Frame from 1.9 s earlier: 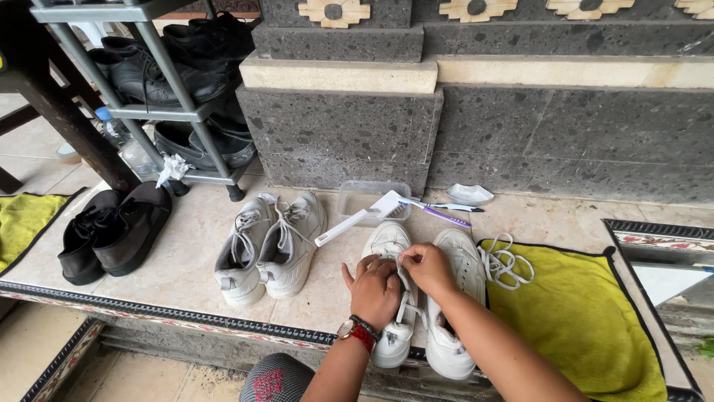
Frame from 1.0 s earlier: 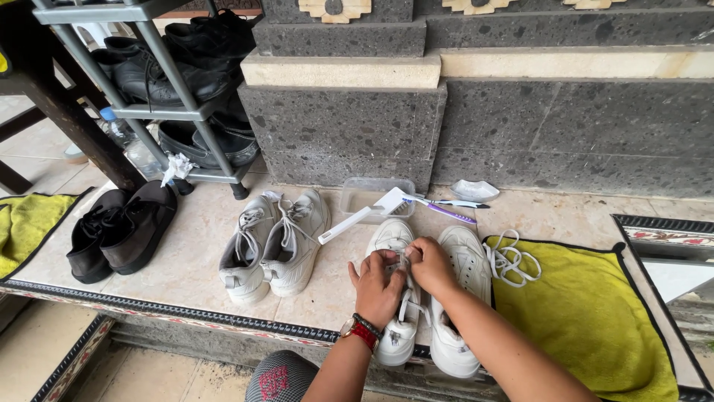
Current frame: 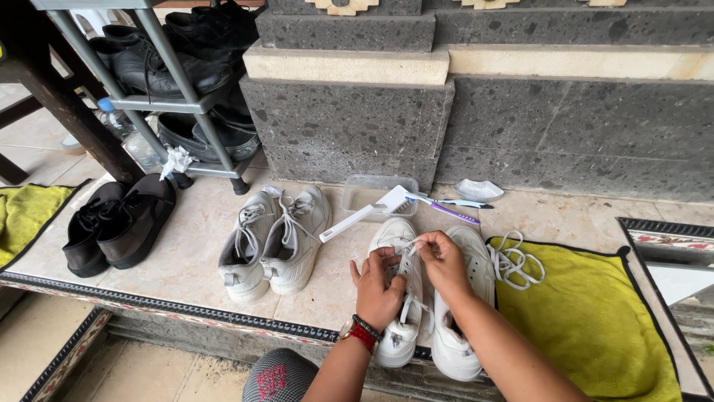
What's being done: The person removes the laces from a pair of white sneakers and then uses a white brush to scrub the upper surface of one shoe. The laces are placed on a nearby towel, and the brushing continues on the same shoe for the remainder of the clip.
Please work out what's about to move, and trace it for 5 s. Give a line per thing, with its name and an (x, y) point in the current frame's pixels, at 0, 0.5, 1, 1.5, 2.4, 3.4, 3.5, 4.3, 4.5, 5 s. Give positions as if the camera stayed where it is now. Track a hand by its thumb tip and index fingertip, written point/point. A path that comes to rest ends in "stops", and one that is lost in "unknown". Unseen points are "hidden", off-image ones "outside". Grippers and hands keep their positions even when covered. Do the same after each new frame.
left hand: (401, 280)/(394, 255) (398, 282)/(393, 255) (398, 281)/(392, 254) (389, 276)/(390, 252) (386, 277)/(388, 252) (388, 281)/(392, 259) (388, 280)/(392, 261) (386, 269)/(385, 254) (395, 262)/(388, 248) (406, 272)/(391, 250)
right hand: (419, 243)/(418, 239) (424, 239)/(422, 239) (407, 253)/(411, 240) (409, 249)/(409, 243) (418, 242)/(419, 237) (426, 240)/(422, 236) (420, 242)/(416, 239) (415, 249)/(419, 235) (394, 277)/(408, 234) (417, 273)/(412, 244)

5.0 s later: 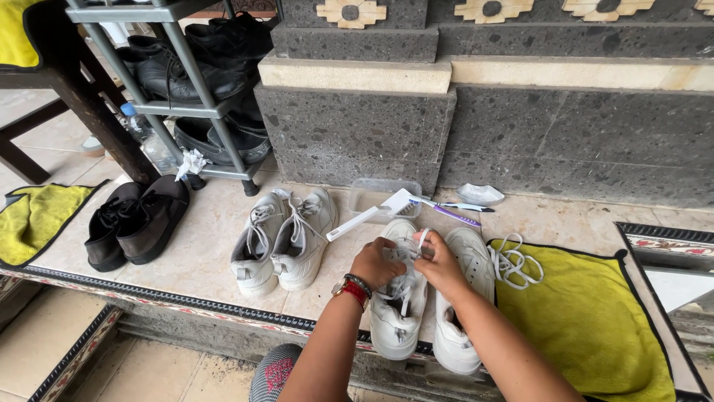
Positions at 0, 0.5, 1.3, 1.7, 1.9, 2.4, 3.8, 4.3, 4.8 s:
white shoelace: (408, 259) (405, 254) (412, 257) (414, 268) (412, 270) (409, 282) (413, 272) (415, 263) (412, 276)
left hand: (409, 269)/(395, 249) (382, 249)/(391, 247) (408, 259)/(409, 262) (400, 262)/(397, 249) (398, 260)/(401, 249) (391, 257)/(400, 257) (381, 256)/(386, 251) (384, 257)/(394, 256) (388, 257)/(400, 254)
right hand: (419, 270)/(415, 243) (421, 264)/(416, 241) (419, 261)/(414, 244) (414, 261)/(413, 258) (414, 246)/(415, 249) (427, 267)/(434, 287) (422, 232)/(416, 234) (427, 227)/(433, 214) (410, 285)/(410, 286)

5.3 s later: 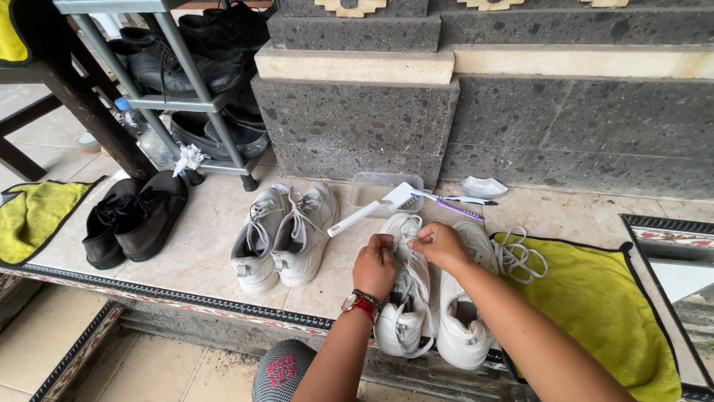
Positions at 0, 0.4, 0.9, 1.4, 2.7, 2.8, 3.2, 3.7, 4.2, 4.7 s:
white shoelace: (413, 270) (415, 270) (414, 262) (402, 251) (393, 252) (393, 251) (399, 249) (408, 252) (411, 249) (406, 260)
left hand: (385, 252)/(392, 242) (388, 253)/(399, 247) (389, 255)/(397, 240) (377, 249)/(364, 216) (389, 256)/(387, 250) (389, 256)/(388, 251) (393, 255)/(393, 250) (381, 247)/(382, 246) (366, 242)/(364, 242) (392, 256)/(390, 254)
right hand: (413, 243)/(420, 236) (426, 231)/(422, 227) (420, 244)/(429, 222) (420, 249)/(415, 240) (420, 249)/(419, 243) (420, 248)/(419, 243) (423, 239)/(422, 238) (446, 227)/(446, 225) (469, 224)/(474, 220) (416, 250)/(415, 246)

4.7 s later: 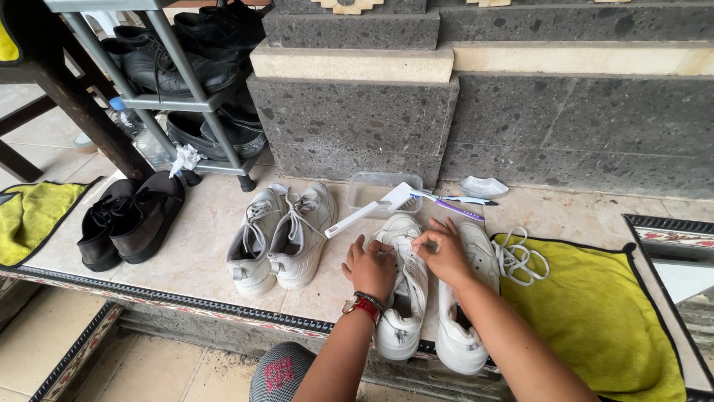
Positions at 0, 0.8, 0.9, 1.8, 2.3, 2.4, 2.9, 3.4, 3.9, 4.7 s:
white shoelace: (406, 260) (412, 250) (413, 250) (406, 265) (412, 281) (409, 275) (409, 273) (408, 272) (399, 263) (394, 258)
left hand: (391, 256)/(389, 253) (385, 250)/(383, 250) (386, 250)/(384, 250) (386, 247)/(385, 248) (379, 244)/(381, 245) (373, 242)/(376, 243) (366, 246)/(349, 236) (389, 253)/(386, 255) (364, 245)/(358, 240) (361, 243)/(362, 244)
right hand: (415, 250)/(415, 246) (459, 225)/(458, 223) (446, 229)/(450, 219) (419, 247)/(416, 245) (406, 249)/(402, 248) (403, 250)/(405, 250) (405, 254)/(405, 250) stops

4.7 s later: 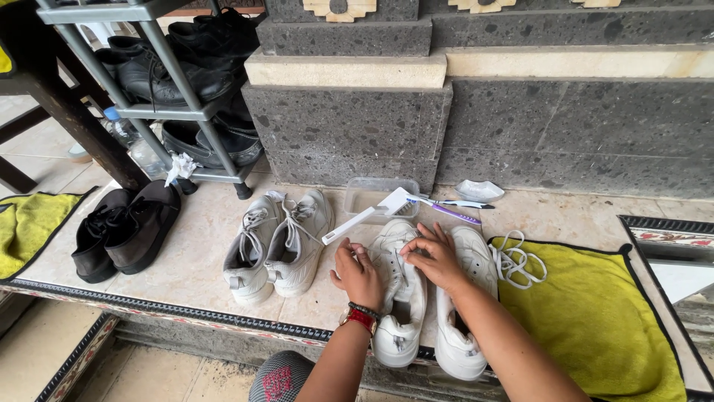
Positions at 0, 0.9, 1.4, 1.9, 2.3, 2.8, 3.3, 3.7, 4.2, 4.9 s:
left hand: (358, 248)/(358, 249) (368, 249)/(368, 251) (386, 258)/(385, 257) (376, 252)/(376, 254) (388, 258)/(386, 256) (387, 256)/(387, 256) (387, 249)/(384, 250) (387, 250)/(382, 251) (379, 243)/(380, 242) (408, 266)/(396, 263)

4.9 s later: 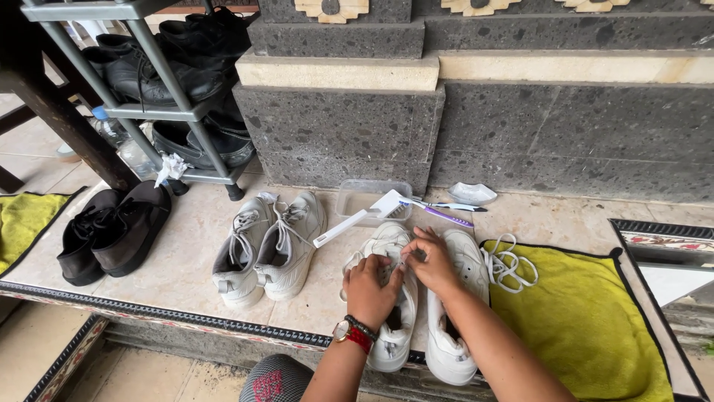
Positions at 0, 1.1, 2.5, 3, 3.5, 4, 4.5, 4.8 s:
white shoelace: (388, 257) (398, 260) (401, 259) (401, 259) (401, 259) (401, 259) (402, 249) (404, 248)
right hand: (405, 257)/(402, 254) (404, 252)/(406, 251) (402, 253)/(406, 251) (403, 253)/(406, 252) (401, 254)/(407, 252) (402, 254)/(409, 254) (410, 243)/(412, 245) (434, 227)/(435, 228)

